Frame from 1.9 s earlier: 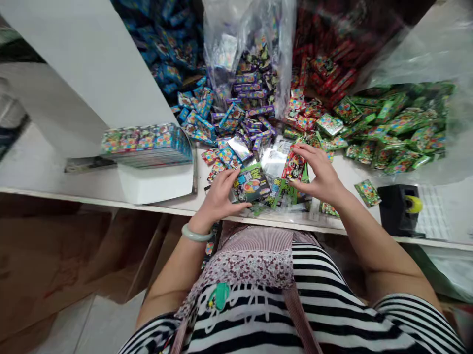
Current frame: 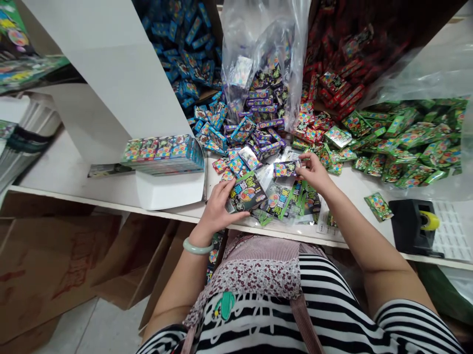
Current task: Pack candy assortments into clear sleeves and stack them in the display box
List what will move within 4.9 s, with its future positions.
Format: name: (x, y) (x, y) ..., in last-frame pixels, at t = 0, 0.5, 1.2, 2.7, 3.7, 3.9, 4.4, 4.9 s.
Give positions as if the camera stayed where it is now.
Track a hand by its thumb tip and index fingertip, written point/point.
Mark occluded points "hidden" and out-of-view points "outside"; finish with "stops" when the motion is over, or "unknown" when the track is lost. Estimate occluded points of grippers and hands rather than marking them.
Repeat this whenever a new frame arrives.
printed clear candy sleeve: (246, 193) (244, 193) (261, 198) (220, 193) (256, 197) (258, 197) (261, 200) (261, 195)
purple candy packet: (285, 169) (292, 180) (285, 194) hidden hidden hidden hidden hidden
blue candy packet: hidden hidden hidden (276, 174) (293, 170) (286, 171) (279, 187) (270, 184)
left hand: (249, 214)/(235, 179) (248, 212)/(235, 177) (261, 218)/(255, 180) (229, 215)/(206, 182) (257, 220)/(246, 183) (261, 219)/(249, 182) (263, 222)/(253, 186) (270, 216)/(251, 183)
right hand: (294, 168)/(299, 160) (298, 191)/(299, 184) (290, 206)/(278, 185) (285, 169)/(264, 170) (292, 179)/(297, 153) (286, 182)/(298, 152) (279, 194)/(272, 177) (272, 195)/(268, 180)

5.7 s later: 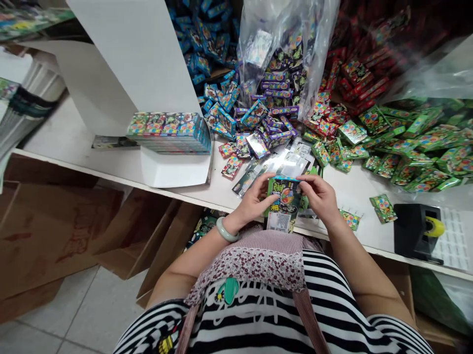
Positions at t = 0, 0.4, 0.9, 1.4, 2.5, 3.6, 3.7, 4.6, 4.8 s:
printed clear candy sleeve: (283, 202) (284, 203) (283, 206) (289, 205) (284, 203) (285, 203) (284, 201) (159, 124) (143, 104)
left hand: (279, 194)/(276, 174) (279, 182)/(278, 176) (280, 184)/(277, 188) (282, 189)/(284, 189) (276, 184)/(277, 183) (284, 182)/(282, 185) (281, 179)/(281, 185) (155, 156)/(149, 134) (139, 115)/(139, 101)
right hand: (299, 182)/(296, 178) (300, 187)/(301, 180) (296, 188)/(300, 189) (300, 187)/(301, 191) (316, 191)/(312, 178) (287, 180)/(292, 184) (287, 179)/(292, 184) (309, 161)/(307, 160) (289, 183)/(291, 181)

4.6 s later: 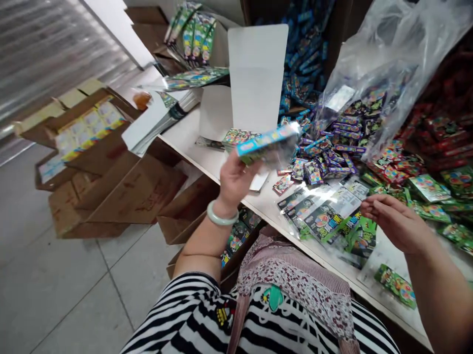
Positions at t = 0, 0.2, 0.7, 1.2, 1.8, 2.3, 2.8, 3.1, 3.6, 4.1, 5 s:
printed clear candy sleeve: (268, 146) (250, 128) (242, 135) stops
printed clear candy sleeve: hidden hidden (326, 212) (339, 214) (349, 216) (349, 202) (334, 222) (342, 233) (347, 243) (347, 246) (334, 229)
left hand: (259, 165)/(257, 150) (244, 134)/(248, 125) (307, 201)/(310, 183) (326, 207)/(331, 196) (340, 204)/(345, 198) (340, 201)/(337, 194) (335, 200)/(334, 187) (341, 215)/(341, 195) (344, 211)/(343, 202) (351, 215)/(345, 215) (333, 200)/(330, 195)
right hand: (372, 202)/(367, 201) (343, 217)/(342, 216) (347, 208)/(351, 196) (357, 199)/(361, 202) (379, 208)/(367, 206) (361, 208)/(357, 206) (340, 240)/(336, 229) (376, 228)/(386, 210) (372, 223)/(373, 215) (365, 223)/(367, 225) (377, 226)/(377, 213)

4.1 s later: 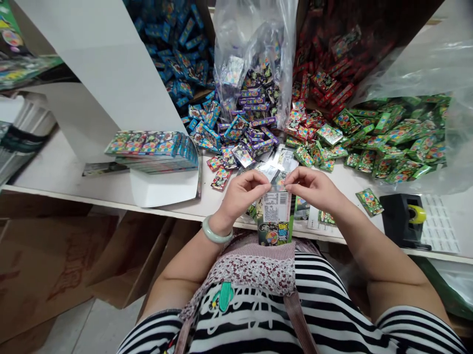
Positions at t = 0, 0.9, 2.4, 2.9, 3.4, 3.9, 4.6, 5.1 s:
printed clear candy sleeve: (276, 215) (273, 202) (267, 181) stops
white sticker sheet: (319, 218) (319, 218) (340, 209) (355, 190) (360, 179) (350, 199) (332, 198) (331, 197)
left hand: (271, 186)/(267, 188) (262, 176)/(260, 173) (323, 194)/(324, 191) (334, 178)/(332, 170) (329, 169)/(326, 164) (334, 182)/(320, 172) (323, 187)/(317, 184) (323, 190)/(317, 182)
right hand: (283, 188)/(287, 188) (300, 184)/(297, 173) (351, 202)/(359, 191) (367, 187)/(367, 180) (369, 185)/(364, 180) (368, 187)/(357, 189) (342, 196)/(345, 199) (346, 194)/(348, 197)

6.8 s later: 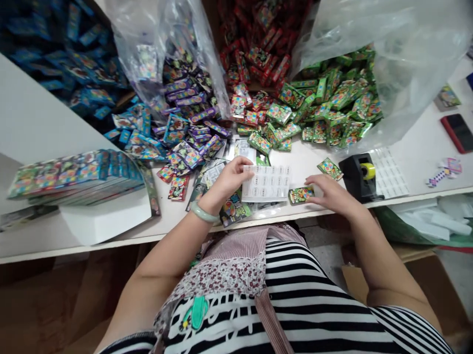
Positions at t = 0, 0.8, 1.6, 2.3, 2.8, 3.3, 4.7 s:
printed clear candy sleeve: (217, 177) (217, 177) (217, 177) (217, 177) (227, 194) (229, 192) (231, 203)
white sticker sheet: (267, 184) (296, 186) (290, 201) stops
green candy packet: (301, 195) (300, 197) (305, 206) stops
green candy packet: (330, 169) (330, 169) (299, 161) (234, 184) (255, 177) (257, 179) (252, 177)
left hand: (257, 174)/(252, 166) (282, 181)/(290, 177) (280, 174)/(281, 164) (231, 175)/(238, 172) (201, 188)/(198, 180) (210, 182)/(210, 171) (212, 181)/(209, 177)
right hand: (306, 197)/(303, 185) (307, 205)/(304, 195) (303, 156)/(306, 155) (244, 201)/(232, 169) (259, 190)/(254, 167) (261, 193)/(256, 174) (316, 179)/(316, 180)

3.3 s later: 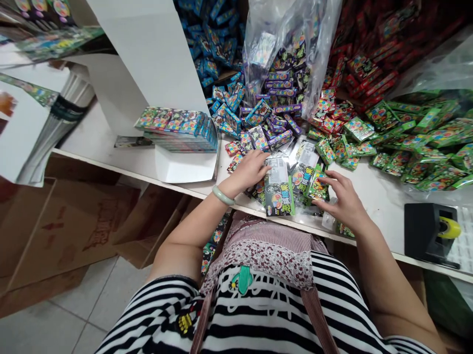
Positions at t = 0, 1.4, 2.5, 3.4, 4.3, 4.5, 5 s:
printed clear candy sleeve: (279, 185) (285, 196) (288, 199) (252, 176) (279, 178) (278, 180) (281, 186)
green candy packet: (319, 185) (315, 181) hidden (311, 180) (323, 171) (313, 173) (308, 187)
left hand: (270, 170)/(273, 160) (280, 170)/(279, 166) (285, 172)/(286, 173) (229, 158)/(228, 153) (270, 196)/(274, 161) (273, 197)/(274, 162) (273, 201)/(277, 167)
right hand: (315, 199)/(318, 179) (372, 209)/(370, 210) (288, 170)/(298, 170) (312, 185)/(312, 168) (318, 187)/(321, 162) (313, 186)/(312, 165) (311, 202)/(301, 184)

